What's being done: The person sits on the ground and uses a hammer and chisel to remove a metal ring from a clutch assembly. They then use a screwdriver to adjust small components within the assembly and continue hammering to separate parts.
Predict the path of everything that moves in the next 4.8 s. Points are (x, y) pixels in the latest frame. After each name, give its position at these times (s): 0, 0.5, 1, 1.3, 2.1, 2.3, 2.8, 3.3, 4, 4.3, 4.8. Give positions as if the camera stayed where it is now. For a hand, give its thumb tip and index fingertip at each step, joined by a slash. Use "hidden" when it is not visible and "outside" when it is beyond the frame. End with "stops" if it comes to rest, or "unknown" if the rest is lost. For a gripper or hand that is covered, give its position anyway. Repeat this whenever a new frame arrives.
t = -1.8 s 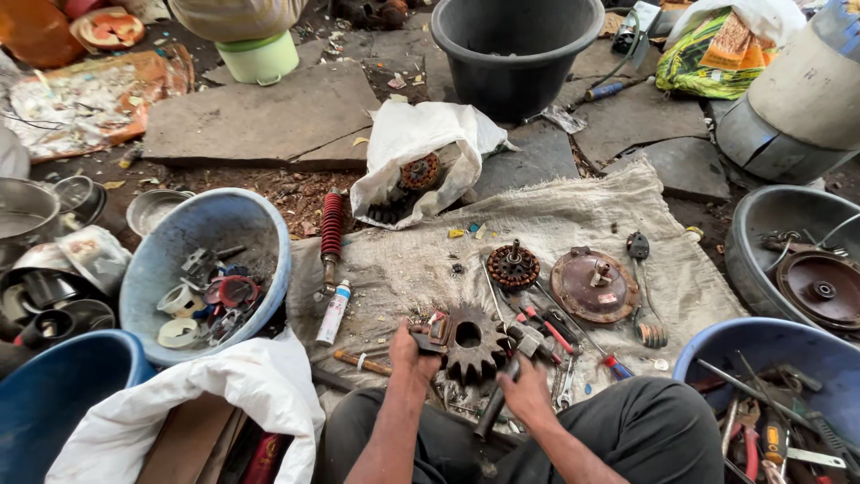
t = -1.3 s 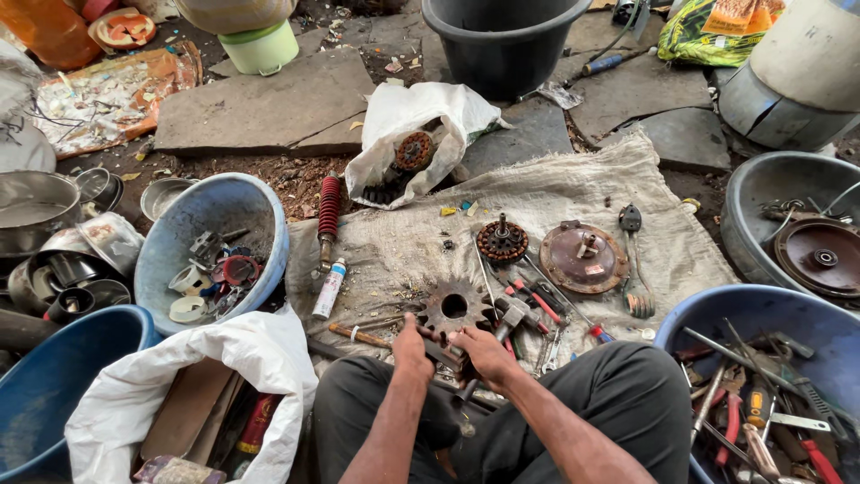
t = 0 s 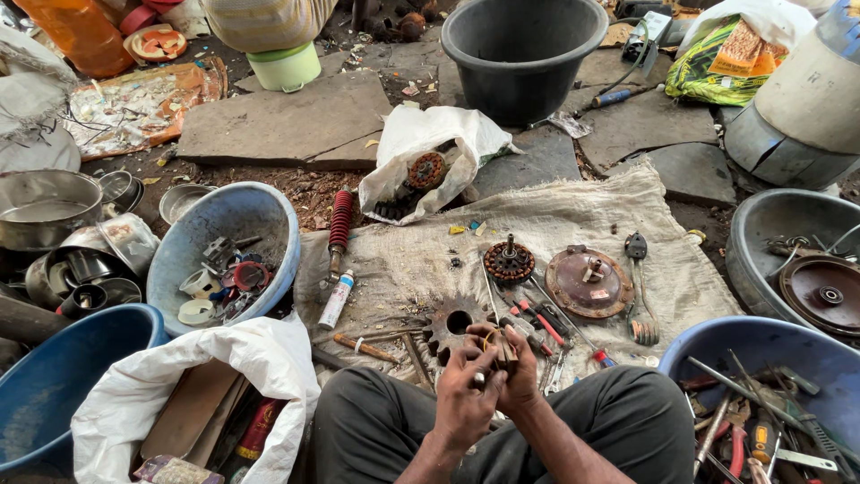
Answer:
small metal clutch assembly: (499, 350) (489, 353) (487, 352) (479, 350) (458, 327) (449, 332) (449, 331) (451, 332) (456, 335) (450, 318) (453, 312)
flat steel chisel: (478, 375) (454, 352) (451, 349) (445, 343) (417, 324) (378, 317) (404, 299) (415, 298) (431, 312) (425, 302) (439, 297)
left hand: (503, 375)/(496, 350) (477, 356)/(477, 343) (475, 354)/(478, 339) (463, 348)/(469, 336) (437, 321)/(442, 323) (372, 302)/(391, 297) (410, 284)/(431, 289) (421, 286)/(443, 297) (442, 297)/(455, 316) (434, 289)/(445, 309) (451, 292)/(452, 313)
right hand: (510, 327)/(475, 327) (499, 326)/(473, 338) (496, 330)/(464, 335) (498, 327)/(471, 329) (453, 346)/(465, 316) (442, 350)/(455, 319) (440, 346)/(455, 313) (440, 347)/(455, 315) (445, 348)/(454, 323) (477, 345)/(493, 326) (502, 344)/(503, 345)

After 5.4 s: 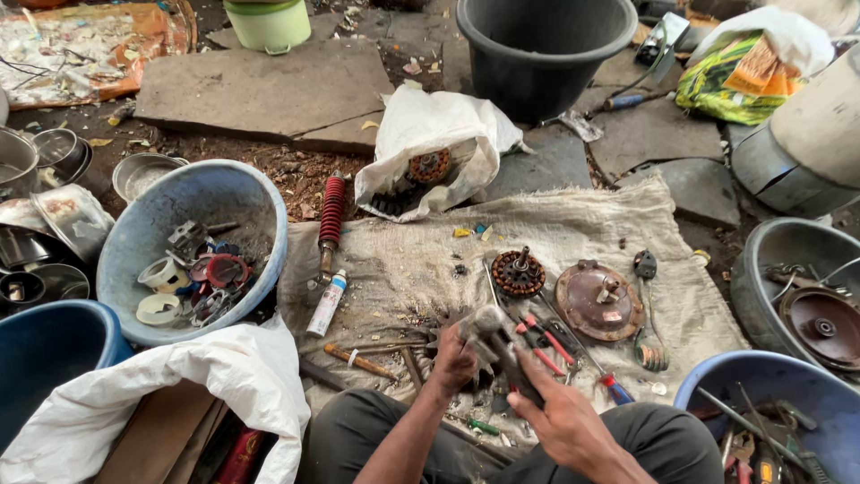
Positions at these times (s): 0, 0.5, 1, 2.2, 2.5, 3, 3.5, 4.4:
steel hammer with dark handle: (505, 354) (509, 355) (502, 328) (498, 346) (518, 327) (687, 349) (711, 352) (514, 361)
small metal clutch assembly: (473, 350) (476, 353) (460, 332) hidden hidden hidden hidden (439, 345)
flat steel chisel: hidden hidden (444, 313) (462, 327) (467, 331) (471, 327) (472, 328) (449, 331)
left hand: (477, 323)/(489, 327) (482, 328)/(491, 343) (454, 303)/(466, 318) (463, 337)/(480, 321) (482, 322)/(479, 321) (483, 325)/(481, 326) (481, 329)/(480, 323) (446, 314)/(462, 324)
right hand: (515, 400)/(523, 346) (524, 402)/(531, 356) (513, 382)/(525, 333) (516, 386)/(519, 337) (525, 379)/(547, 324) (574, 372)/(589, 363) (602, 390)/(614, 392) (523, 400)/(524, 371)

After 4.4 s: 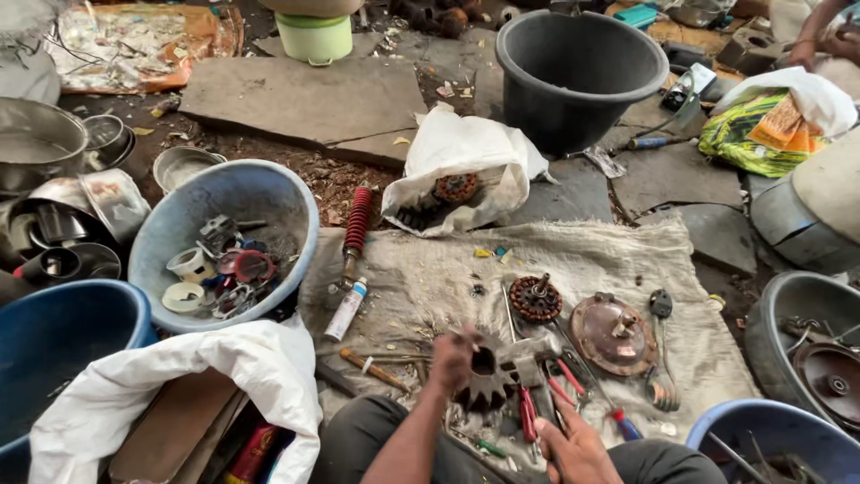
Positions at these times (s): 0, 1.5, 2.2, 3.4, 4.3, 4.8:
steel hammer with dark handle: (537, 380) (538, 420) stops
small metal clutch assembly: (460, 358) (523, 460) (542, 440) (563, 406) (532, 409) (482, 365)
flat steel chisel: (470, 346) (503, 435) (517, 404) (470, 370) (446, 393) (446, 393)
left hand: (469, 328)/(484, 340) (475, 356)/(485, 386) (498, 367)/(513, 388) (445, 338)/(461, 357) (529, 398)/(528, 369) (474, 347)/(485, 349)
right hand: (540, 423)/(542, 395) (519, 426)/(519, 434) (552, 412)/(540, 424) (590, 383)/(568, 394) (541, 404)/(527, 403) (615, 427)/(605, 417)

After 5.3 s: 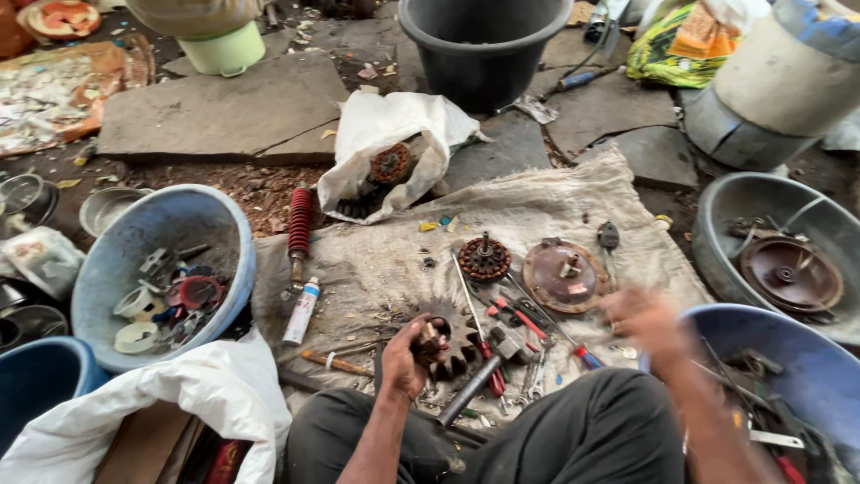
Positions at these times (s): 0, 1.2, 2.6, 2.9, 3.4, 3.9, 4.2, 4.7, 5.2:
small metal clutch assembly: (429, 342) (406, 306) (405, 331) (421, 327) (460, 354) (503, 350) (489, 346) (465, 339) (434, 358)
small metal ring piece: hidden hidden hidden hidden hidden (427, 317) (646, 226) hidden hidden
left hand: (413, 323)/(427, 313) (361, 315)/(360, 308) (382, 312)/(392, 313) (410, 310)/(416, 313) (435, 322)/(444, 329) (441, 304)/(446, 301) (658, 236)/(632, 219) (442, 340)/(456, 333) (412, 344)/(431, 348)
right hand: (609, 312)/(600, 294) (405, 302)/(406, 289) (407, 330)/(412, 314) (427, 332)/(434, 313) (462, 362)/(464, 341) (498, 344)/(501, 336) (498, 342)/(500, 335) (456, 358)/(463, 329) (443, 359)/(435, 348)

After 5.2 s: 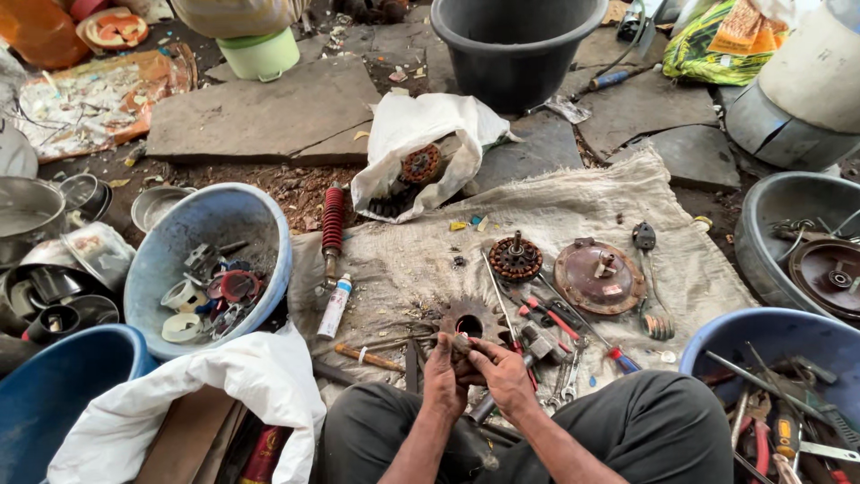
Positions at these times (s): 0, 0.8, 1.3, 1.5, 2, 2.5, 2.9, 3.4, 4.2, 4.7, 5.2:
small metal clutch assembly: (462, 352) (460, 352) (455, 349) (452, 349) (430, 330) (433, 327) (433, 329) (429, 329) (447, 329) (452, 330) (452, 338)
left hand: (441, 337)/(460, 342) (435, 332)/(461, 339) (426, 331)/(455, 342) (423, 331)/(456, 338) (412, 317)/(425, 314) (415, 310)/(426, 313) (411, 314)/(425, 316) (404, 317)/(426, 312) (431, 309)/(442, 312) (447, 311)/(453, 314) (444, 320)/(456, 323)
right hand: (472, 354)/(463, 342) (467, 352)/(463, 346) (469, 354)/(463, 345) (479, 351)/(476, 336) (540, 317)/(542, 314) (565, 324)/(584, 313) (525, 351)/(535, 354) (497, 411)/(502, 417) (480, 365)/(481, 359) (476, 351)/(465, 357) (473, 357)/(463, 365)

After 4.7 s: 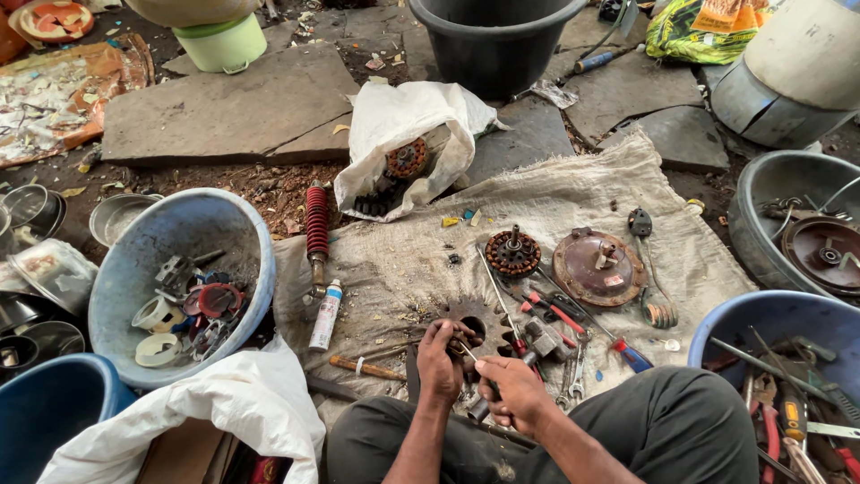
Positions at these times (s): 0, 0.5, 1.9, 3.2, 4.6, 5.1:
small metal clutch assembly: (454, 343) (453, 350) (453, 350) (459, 362) (458, 353) (448, 355)
small thin screwdriver: (474, 359) (469, 365) (466, 358) (486, 376) (477, 371) (466, 376)
left hand: (447, 322)/(454, 325) (444, 332)/(457, 334) (437, 326)/(445, 332) (473, 344)/(477, 359) (446, 329)/(456, 336) (433, 331)/(443, 338)
right hand: (482, 364)/(470, 370) (478, 369)/(468, 378) (472, 374)/(473, 350) (494, 389)/(491, 385) (483, 383)/(482, 379) (471, 389)/(472, 385)

